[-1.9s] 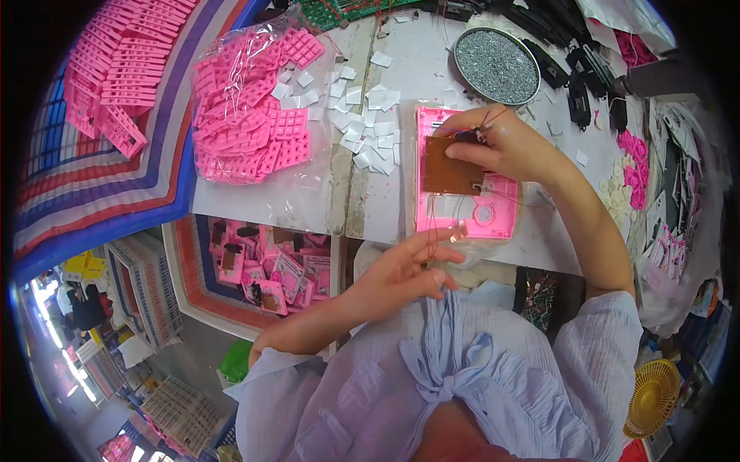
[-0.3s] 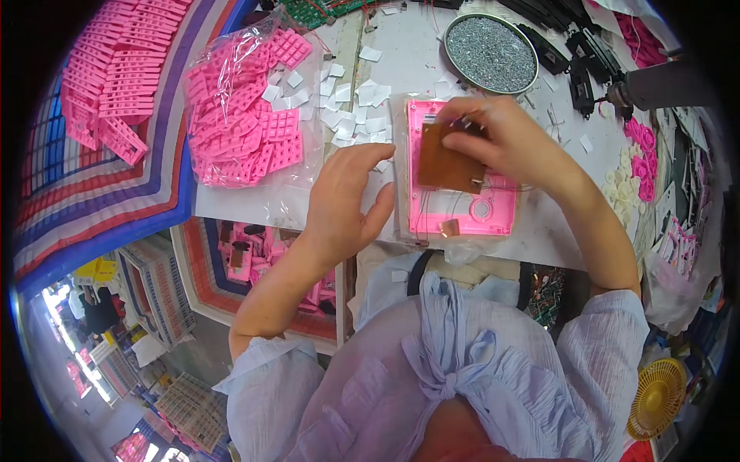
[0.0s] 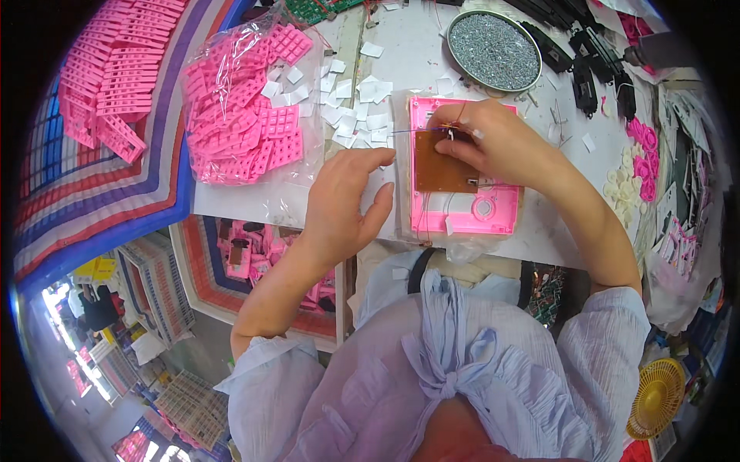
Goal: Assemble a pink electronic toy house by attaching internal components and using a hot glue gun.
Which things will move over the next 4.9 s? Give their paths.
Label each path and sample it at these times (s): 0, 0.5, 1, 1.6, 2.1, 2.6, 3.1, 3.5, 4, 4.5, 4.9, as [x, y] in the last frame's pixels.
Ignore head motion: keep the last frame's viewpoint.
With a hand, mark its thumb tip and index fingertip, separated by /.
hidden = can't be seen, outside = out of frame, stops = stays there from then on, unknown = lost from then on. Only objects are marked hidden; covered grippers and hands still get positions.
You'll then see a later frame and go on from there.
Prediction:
gray electric screwdriver: [664, 50] [664, 50] [664, 50] [649, 43] [682, 140] [676, 200] [680, 187] [647, 149] [607, 133] [585, 129] [643, 211]
left hand: [383, 187]/[388, 153] [425, 223]/[436, 181] [428, 222]/[442, 180] [499, 44]/[491, 43] [496, 140]/[500, 128] [483, 186]/[487, 173] [493, 46]/[484, 38] [481, 16]/[469, 18] [442, 209]/[443, 205] [444, 201]/[449, 189] [460, 195]/[463, 188]
right hand: [441, 145]/[438, 126] [453, 128]/[446, 89] [464, 213]/[464, 165] [600, 30]/[599, 7] [622, 117]/[624, 77] [618, 206]/[626, 152] [633, 168]/[637, 129] [558, 139]/[562, 105] [493, 131]/[504, 108] [467, 131]/[482, 109] [569, 226]/[569, 160]

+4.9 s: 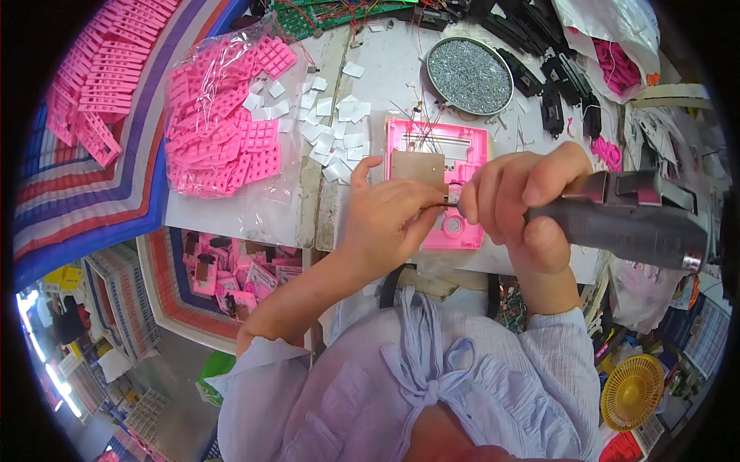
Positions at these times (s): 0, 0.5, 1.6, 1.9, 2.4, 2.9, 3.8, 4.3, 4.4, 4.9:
gray electric screwdriver: [607, 219] [571, 207] [607, 205] [600, 214] [571, 147] [505, 119] [598, 81] [643, 67] [650, 65] [650, 65]
left hand: [433, 212]/[436, 205] [448, 65]/[442, 66] [412, 197]/[409, 191] [416, 220]/[415, 211] [404, 216]/[400, 206] [412, 241]/[405, 225] [404, 225]/[404, 212] [404, 219]/[404, 207] [405, 220]/[404, 208] [408, 214]/[409, 204]
right hand: [542, 234]/[541, 178] [474, 211]/[490, 178] [511, 229]/[511, 170] [489, 240]/[496, 184] [435, 157]/[452, 132] [387, 148]/[403, 136] [422, 211]/[417, 203] [420, 209]/[426, 207] [421, 209]/[426, 208] [429, 209]/[430, 204]

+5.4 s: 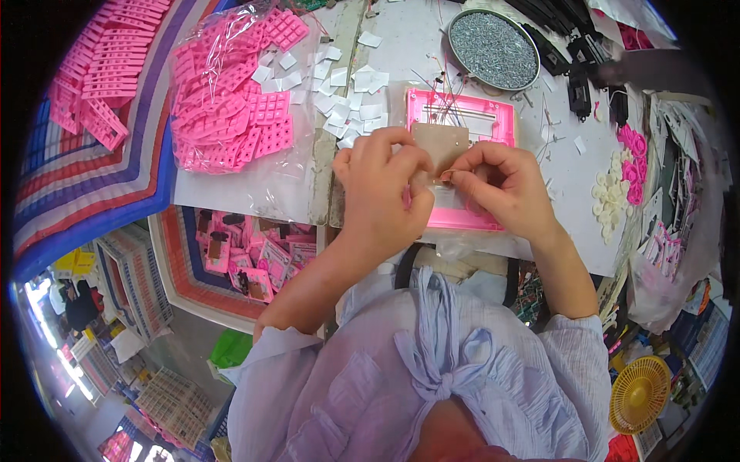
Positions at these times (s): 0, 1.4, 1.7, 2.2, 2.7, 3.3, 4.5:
small copper contact plate: [445, 177] hidden hidden [425, 199] [424, 198] stops
left hand: [424, 188]/[424, 178] [430, 185]/[436, 172] [428, 187]/[434, 172] [377, 122]/[356, 94] [400, 243]/[394, 208] [404, 170]/[418, 156] [457, 233]/[468, 223]
right hand: [456, 181]/[454, 179] [446, 207]/[446, 195] [444, 209]/[445, 196] [451, 225]/[439, 205] [443, 220]/[434, 195] [447, 240]/[432, 202] [487, 236]/[491, 225]

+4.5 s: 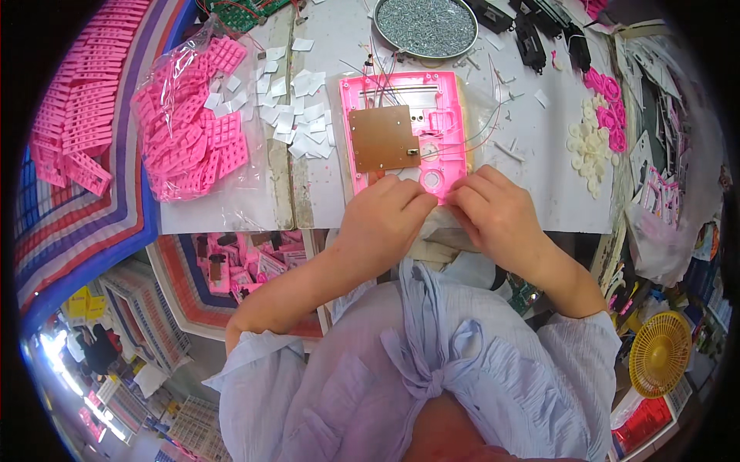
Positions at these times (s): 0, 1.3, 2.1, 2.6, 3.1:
left hand: [423, 214]/[431, 201] [382, 116]/[385, 103] [391, 77]/[384, 69] [394, 91]/[390, 78] [390, 84]/[388, 74]
right hand: [456, 211]/[456, 198] [400, 93]/[416, 88] [385, 152]/[380, 141] [416, 127]/[398, 99] [429, 101]/[432, 93]

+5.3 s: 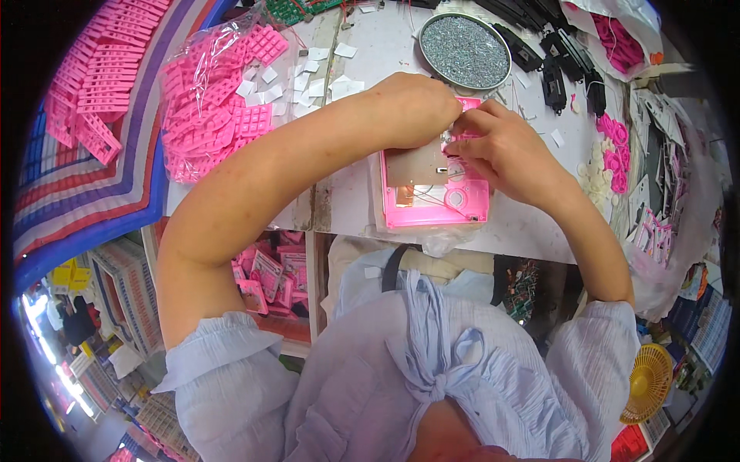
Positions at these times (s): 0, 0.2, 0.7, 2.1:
left hand: [434, 124]/[428, 119] [435, 123]/[430, 119] [412, 88]/[394, 81] [418, 149]/[425, 139]
right hand: [468, 158]/[453, 147] [461, 159]/[452, 139] [466, 166]/[458, 150] [530, 63]/[530, 37]

